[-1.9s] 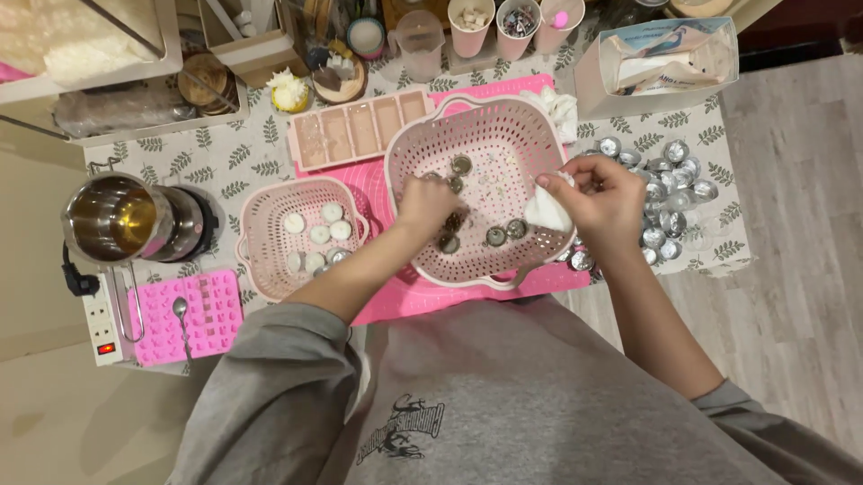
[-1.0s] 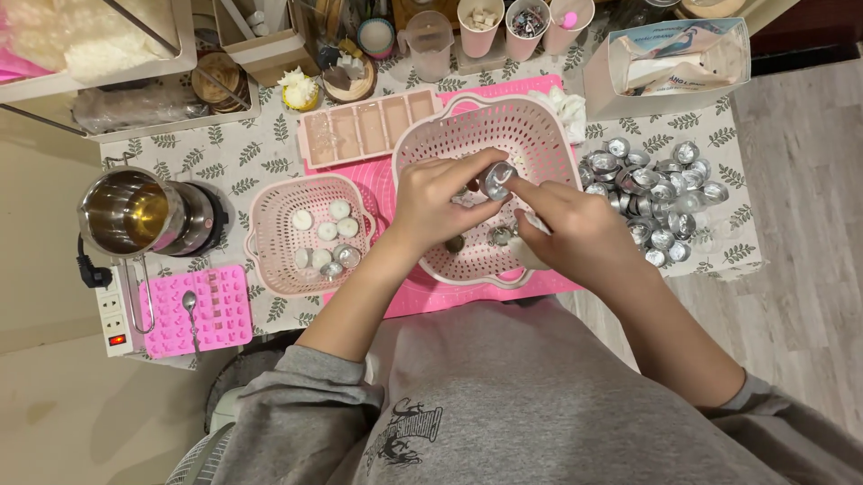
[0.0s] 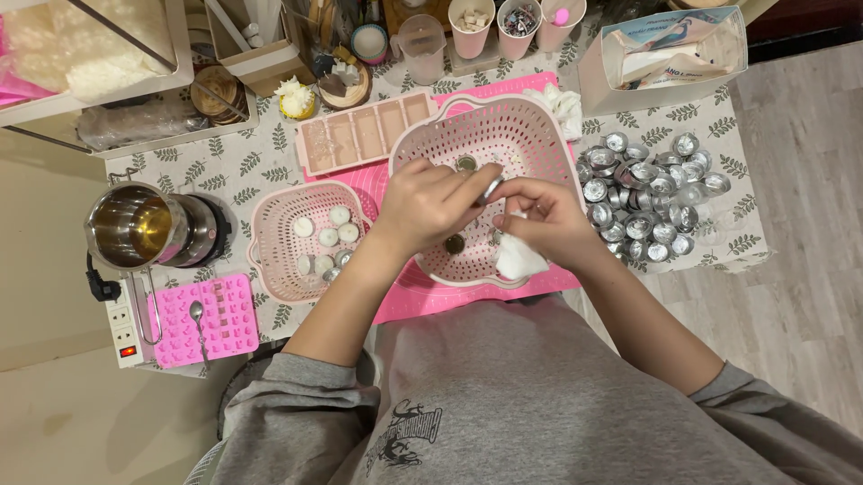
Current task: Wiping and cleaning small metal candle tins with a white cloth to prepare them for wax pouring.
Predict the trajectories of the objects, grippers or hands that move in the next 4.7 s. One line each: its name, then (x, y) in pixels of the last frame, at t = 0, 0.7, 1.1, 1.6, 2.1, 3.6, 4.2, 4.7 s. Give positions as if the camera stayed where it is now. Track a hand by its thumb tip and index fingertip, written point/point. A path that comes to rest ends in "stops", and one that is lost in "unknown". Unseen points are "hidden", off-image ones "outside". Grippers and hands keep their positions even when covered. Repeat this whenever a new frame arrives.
white cloth: (518, 256) (524, 273) (555, 278) (651, 295) (675, 285) (377, 230) (376, 242) (357, 237)
small silver candle tin: (489, 189) (476, 180) (572, 172) hidden hidden hidden hidden hidden
left hand: (480, 206)/(496, 167) (485, 201)/(479, 161) (576, 198)/(576, 156) (619, 239)/(613, 209) (623, 236)/(619, 211) (379, 253)/(353, 228) (356, 255)/(364, 253) (352, 265)/(336, 257)
right hand: (499, 225)/(492, 205) (518, 245)/(509, 231) (547, 241)/(558, 258) (674, 259)/(661, 275) (705, 248)/(687, 264) (395, 217)/(383, 217) (380, 238)/(372, 232) (373, 242)/(376, 233)

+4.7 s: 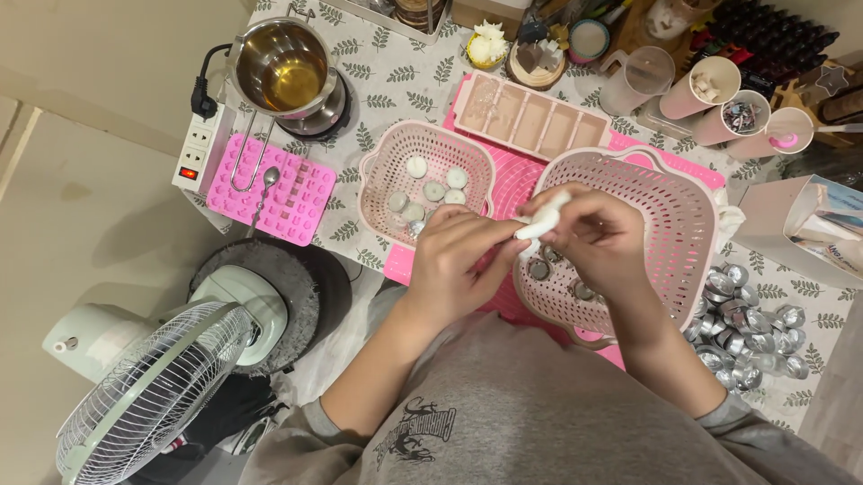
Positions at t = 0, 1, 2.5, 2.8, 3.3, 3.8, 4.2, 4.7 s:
white cloth: (542, 221) (517, 247) (531, 208) (525, 218) (548, 238) (586, 254) (589, 263) (596, 282)
clear plastic tealight cup: hidden hidden (400, 199) (441, 205) (539, 236) (575, 257) (582, 255) (590, 254)
left hand: (523, 243)/(520, 227) (507, 248)/(493, 253) (405, 228)/(392, 216) (442, 225)/(442, 188) (554, 261)/(564, 218) (574, 294)/(571, 273) (579, 269)/(577, 253) (593, 268)/(592, 257)
right hand: (545, 234)/(556, 228) (520, 256)/(509, 238) (528, 210)/(524, 199) (523, 223)/(520, 205) (555, 259)/(548, 228) (610, 288)/(585, 256) (594, 277)/(597, 274) (598, 270)/(600, 289)

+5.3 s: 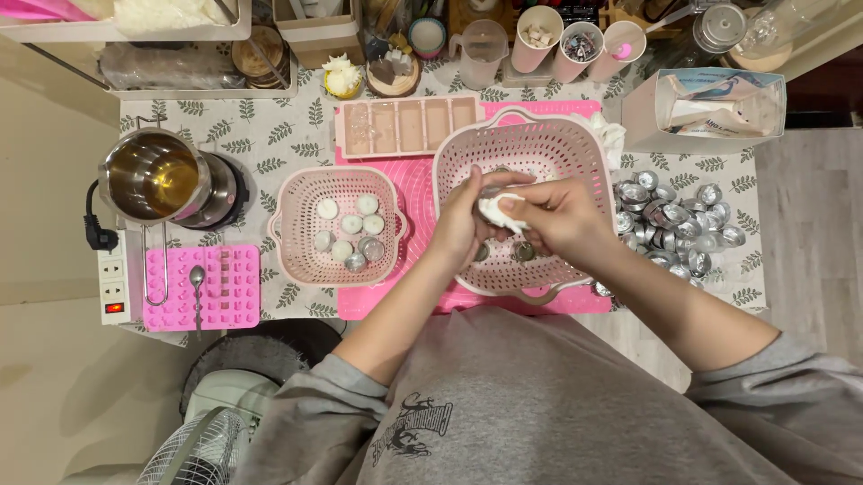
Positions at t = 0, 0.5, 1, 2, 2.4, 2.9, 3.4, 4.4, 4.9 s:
white cloth: (503, 210) (496, 221) (512, 248) (537, 258) (568, 237) (571, 214) (565, 194) (567, 210) (579, 230)
clear plastic tealight cup: (491, 206) hidden hidden (509, 240) (482, 209) (495, 215) (512, 215) (519, 241) (537, 238)
left hand: (475, 166)/(523, 182) (487, 184)/(501, 196) (494, 226)/(503, 218) (501, 239)/(517, 220) (448, 190)/(491, 187) (458, 176)/(510, 202) (477, 180)/(527, 205) (524, 227)/(539, 219) (552, 221)/(564, 232)
right hand: (510, 204)/(495, 206) (495, 227)/(498, 221) (516, 237)/(525, 250) (527, 253)/(532, 263) (589, 212)/(558, 222) (565, 232)/(577, 175) (549, 204)/(561, 171) (555, 209)/(568, 183) (580, 231)/(581, 220)

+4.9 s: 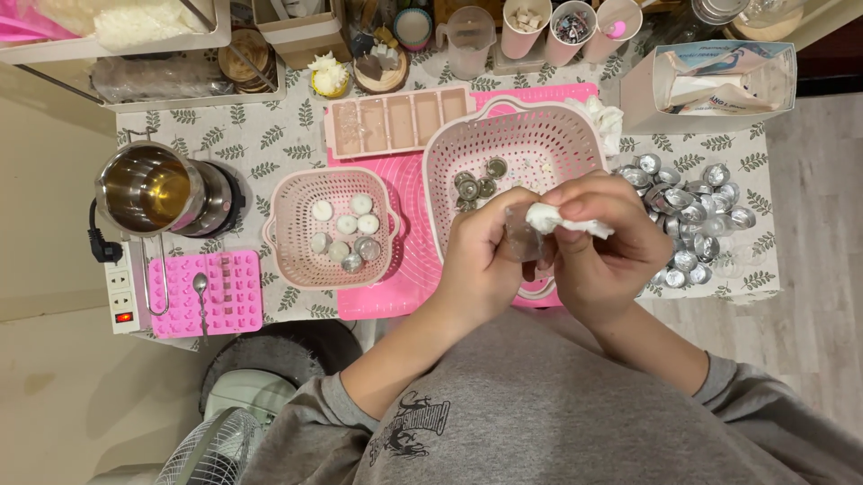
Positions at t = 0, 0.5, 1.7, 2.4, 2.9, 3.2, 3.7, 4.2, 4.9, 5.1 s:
white cloth: (564, 221) (613, 205) (553, 208) (544, 249) (562, 217) (543, 248) (553, 217) (568, 217) (557, 196) (560, 207)
clear plastic tealight cup: (523, 232) (534, 242) (535, 241) (531, 247) (540, 248) (530, 244) (520, 231) (487, 182) (525, 240) (532, 260)
left hand: (537, 214)/(550, 224) (535, 219)/(559, 249) (534, 234)/(542, 262) (536, 221)/(545, 248) (552, 243)/(535, 268) (552, 256)/(557, 259) (536, 234)/(524, 256) (494, 177)/(509, 202) (515, 226)/(530, 214) (519, 245)/(532, 225)
right hand: (563, 223)/(566, 211) (644, 193)/(615, 196) (563, 207)/(570, 197) (559, 246)/(560, 229) (576, 216)/(579, 200) (565, 251)/(568, 235) (573, 217)/(559, 205) (569, 210)/(548, 207) (634, 167)/(569, 163) (572, 207)/(565, 192)

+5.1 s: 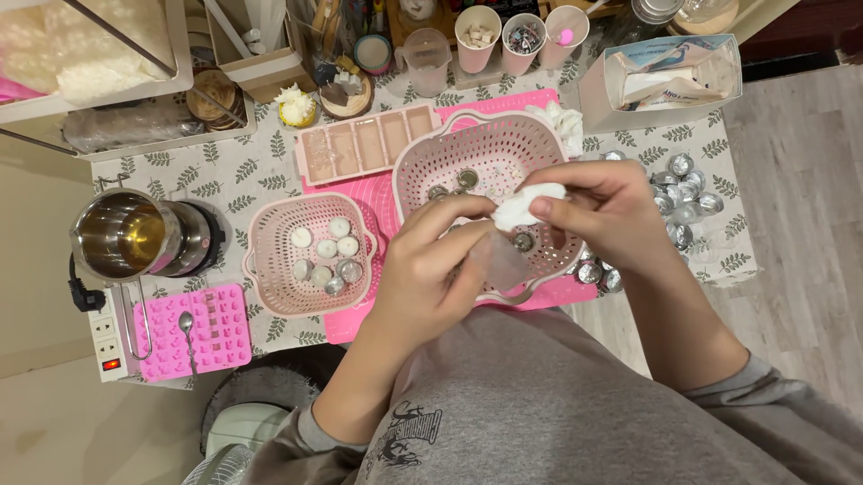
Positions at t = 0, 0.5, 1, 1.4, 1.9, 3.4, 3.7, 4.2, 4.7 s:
white cloth: (527, 205) (556, 224) (552, 230) (553, 255) (521, 228) (488, 231) (497, 207) (500, 260) (513, 238)
clear plastic tealight cup: (499, 261) (491, 285) (487, 249) (493, 222) (485, 226) hidden (486, 196) (493, 210) (499, 224)
left hand: (485, 248)/(496, 226) (496, 265)/(523, 242) (489, 238)/(523, 231) (474, 226)/(453, 241) (431, 196)/(482, 170) (494, 223)/(482, 177) (454, 205)/(484, 153) (491, 207)/(526, 195) (461, 195)/(489, 121)
right hand: (538, 204)/(531, 190) (576, 232)/(561, 211) (573, 245)/(564, 227) (550, 275)/(575, 248) (530, 234)/(545, 220) (487, 224)/(498, 235) (510, 198)/(512, 228) (500, 236)/(509, 249) (526, 225)/(532, 255)

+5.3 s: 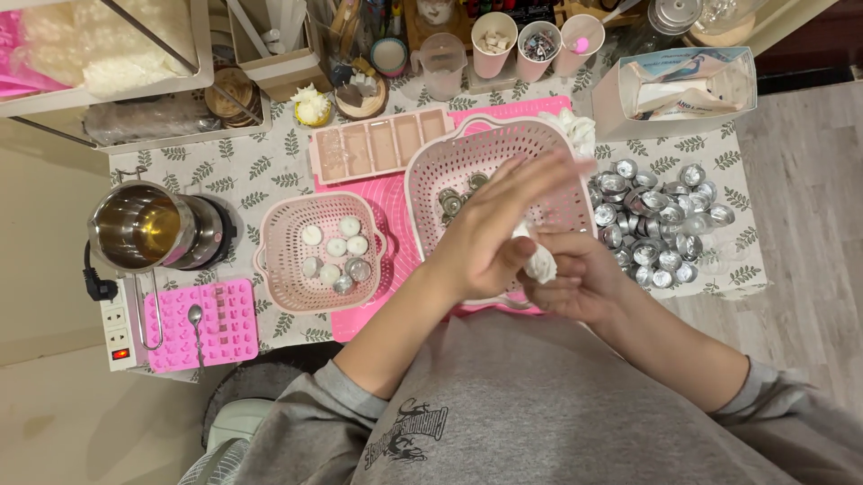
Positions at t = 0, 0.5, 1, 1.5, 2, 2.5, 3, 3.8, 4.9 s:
white cloth: (535, 256) (509, 259) (510, 241) (530, 264) (514, 238) (531, 266) (531, 277) (596, 233) (716, 176)
clear plastic tealight cup: hidden hidden (499, 232) (501, 237) (504, 242) (507, 247) (509, 264) (538, 239) (533, 224)
left hand: (529, 243)/(559, 174) (505, 202)/(543, 191) (474, 183)/(520, 146) (512, 243)/(552, 193) (502, 198)/(546, 178) (519, 271)/(547, 205) (539, 283)/(522, 231) (547, 276)/(551, 202) (542, 261)/(547, 207)
right hand: (540, 232)/(543, 250) (513, 237)/(527, 263) (522, 234)/(520, 262) (530, 235)/(557, 255) (514, 247)/(525, 278) (533, 244)/(533, 259) (531, 256)/(554, 273) (625, 225)/(592, 218) (730, 176)/(741, 167)

